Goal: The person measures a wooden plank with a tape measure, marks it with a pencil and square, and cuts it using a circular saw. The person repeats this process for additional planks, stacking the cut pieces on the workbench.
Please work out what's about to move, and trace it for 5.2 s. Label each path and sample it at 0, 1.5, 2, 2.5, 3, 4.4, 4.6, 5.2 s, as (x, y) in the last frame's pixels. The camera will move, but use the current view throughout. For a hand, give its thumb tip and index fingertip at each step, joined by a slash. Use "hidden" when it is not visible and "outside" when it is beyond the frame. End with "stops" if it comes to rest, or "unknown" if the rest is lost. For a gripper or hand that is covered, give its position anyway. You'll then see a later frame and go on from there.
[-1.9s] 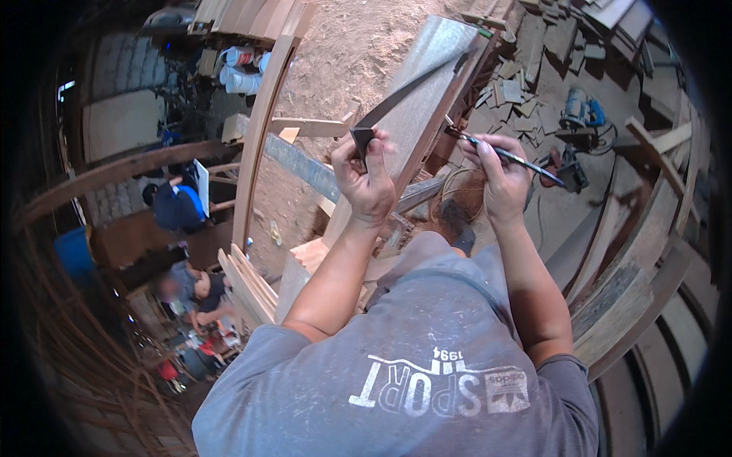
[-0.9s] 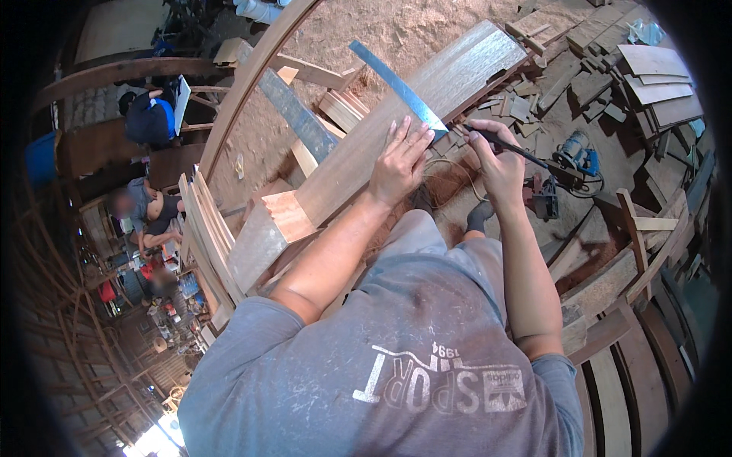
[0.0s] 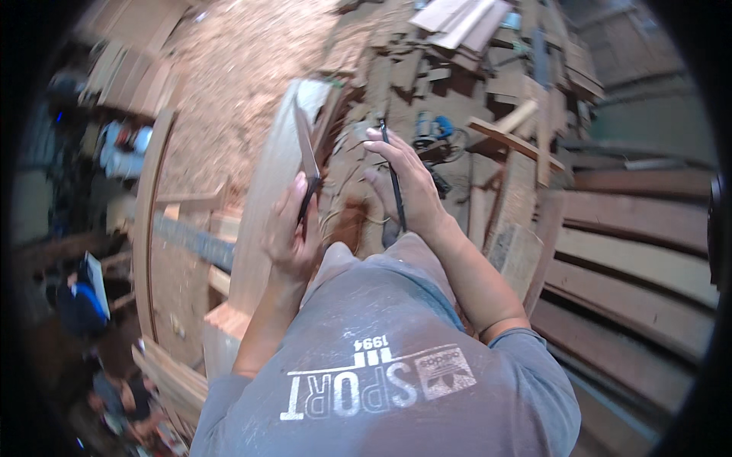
triangular wooden square jig: (517, 134) (512, 122) (331, 130) (273, 183) stops
left hand: (310, 199)/(303, 179) (263, 173)/(237, 165) (227, 198)/(223, 189) (270, 214)/(237, 207) (257, 215)/(240, 213) (258, 217)/(238, 215) (258, 217)/(240, 208) (257, 219)/(241, 206)
right hand: (370, 175)/(370, 145) (530, 161)/(548, 149) (398, 155)/(393, 123) (328, 202)/(317, 173) (323, 204)/(314, 175) stops

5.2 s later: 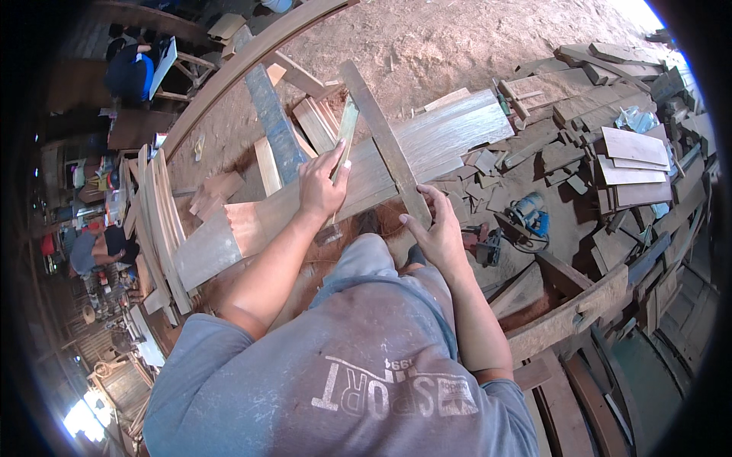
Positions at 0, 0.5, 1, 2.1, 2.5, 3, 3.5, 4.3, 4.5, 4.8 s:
black marking pen: hidden hidden hidden (467, 397) (466, 392) (464, 392) (451, 380) (445, 390) (450, 398) (461, 381)
triangular wooden square jig: (389, 152) (393, 150) (393, 142) (389, 138) (391, 136) (393, 141) (394, 143) (386, 135) stops
left hand: (346, 165)/(343, 141) (349, 161)/(347, 135) (352, 156)/(348, 132) (346, 144)/(341, 121) (350, 146)/(345, 122) (351, 150)/(346, 126) (353, 149)/(346, 128) (349, 140)/(337, 121) stops
right hand: (408, 217)/(424, 189) outside outside (455, 403)/(457, 404) (454, 398)/(461, 398) (453, 393)/(456, 395) (441, 372)/(453, 385) (432, 386)/(439, 392) (440, 383)/(446, 391) (458, 373)/(456, 377)

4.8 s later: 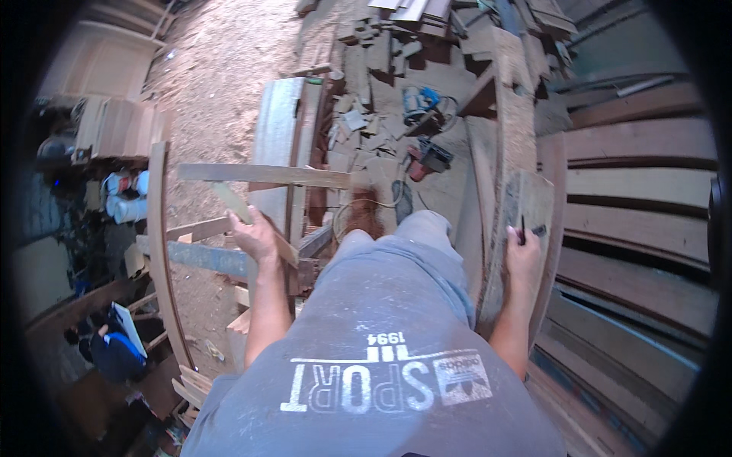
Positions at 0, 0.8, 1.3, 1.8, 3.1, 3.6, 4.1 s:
black marking pen: (523, 230) (473, 208) hidden hidden (224, 157) (191, 261) (181, 341)
triangular wooden square jig: (267, 176) (376, 128) (549, 204) (554, 224) hidden hidden hidden
left hand: (252, 207)/(233, 209) (340, 143)/(328, 113) (529, 164)/(535, 122) (436, 184)/(431, 160) (243, 441)/(246, 436) outside outside
right hand: (512, 228)/(517, 233) (461, 217)/(482, 204) (515, 241)/(510, 241) (547, 247)/(527, 255) (205, 169)/(197, 153) (145, 325)/(140, 307) (178, 349)/(178, 338)

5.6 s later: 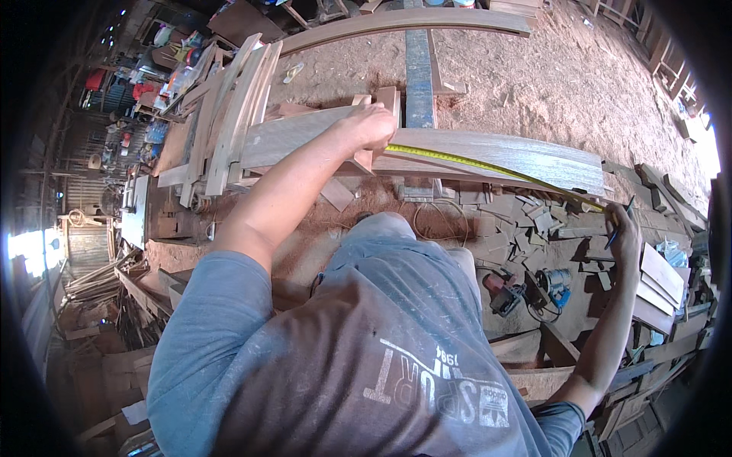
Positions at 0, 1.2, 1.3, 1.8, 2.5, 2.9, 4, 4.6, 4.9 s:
black marking pen: (619, 225) (614, 208) (614, 208) (614, 209) (614, 208) (614, 206) hidden hidden (615, 202)
tape measure with yellow blade: (494, 169) (499, 170) (498, 169) (498, 168) (499, 167) (495, 167) (510, 172) stops
left hand: (382, 142)/(385, 141) (375, 149)/(374, 154) (376, 151)/(375, 155) (378, 148)/(375, 152) (400, 161)/(401, 157) (462, 163)/(456, 157) (504, 169)/(495, 164) stops
right hand: (611, 221)/(610, 207) (604, 200)/(606, 193) (604, 200)/(607, 193) (604, 199)/(607, 192) (603, 201)/(606, 193) (603, 196)/(606, 189) stops

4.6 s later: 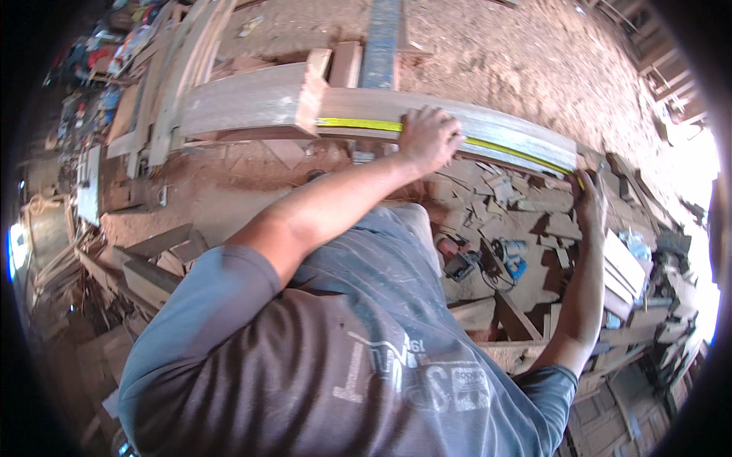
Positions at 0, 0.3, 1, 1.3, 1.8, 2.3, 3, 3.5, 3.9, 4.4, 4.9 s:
black marking pen: hidden (585, 191) (581, 192) (538, 191) (531, 178) (526, 179) (527, 179) (586, 187) (573, 187) (565, 181) (564, 183)
right hand: (575, 181)/(577, 173) (572, 181)/(578, 171) (567, 176)/(581, 162) (524, 164)/(514, 160) (505, 160)/(510, 160) (503, 162)/(508, 162) (503, 162)/(508, 162) (577, 169)/(589, 162) (565, 175)/(572, 161) (560, 172)/(563, 160) (558, 174)/(561, 166)

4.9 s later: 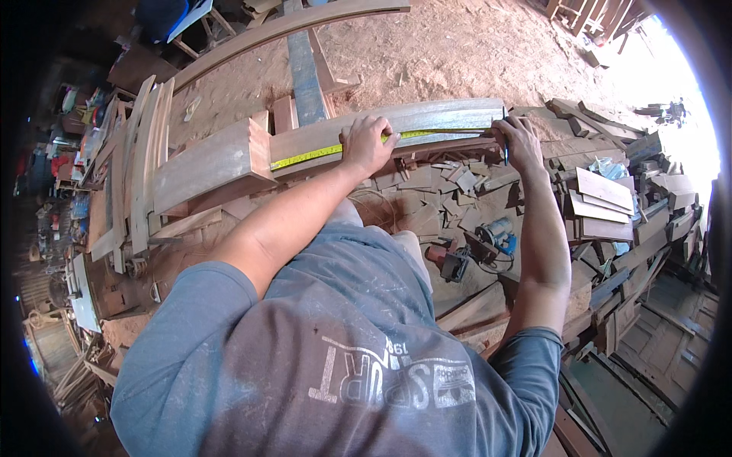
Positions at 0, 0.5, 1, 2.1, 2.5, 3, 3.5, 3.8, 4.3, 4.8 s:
metal try square with black handle: hidden hidden hidden (393, 387) (402, 364) (416, 328) (431, 283) (427, 101) (401, 126) (416, 119)
black marking pen: (506, 137) (492, 143) hidden (341, 389) (354, 385) (372, 378) (392, 333) (425, 302) (431, 271) (471, 225)
tape measure with yellow blade: (406, 135) (408, 138) (409, 138) (352, 398) hidden hidden hidden hidden hidden hidden
left hand: (397, 137)/(388, 134) (402, 139)/(394, 134) (399, 139)/(395, 136) (381, 312)/(402, 312) (365, 304)/(389, 301) (369, 310)/(395, 303) (397, 248)/(417, 252) (390, 130)/(409, 104) (389, 177)/(416, 160) (404, 168)/(426, 157)
right hand: (497, 132)/(496, 124) (481, 137)/(484, 132) (487, 149)/(484, 141) (357, 394)/(361, 403) (387, 371)/(398, 390) (389, 379)/(402, 381) (422, 311)/(432, 308) (447, 272)/(457, 266) (430, 242)/(436, 235) (460, 198)/(456, 193)

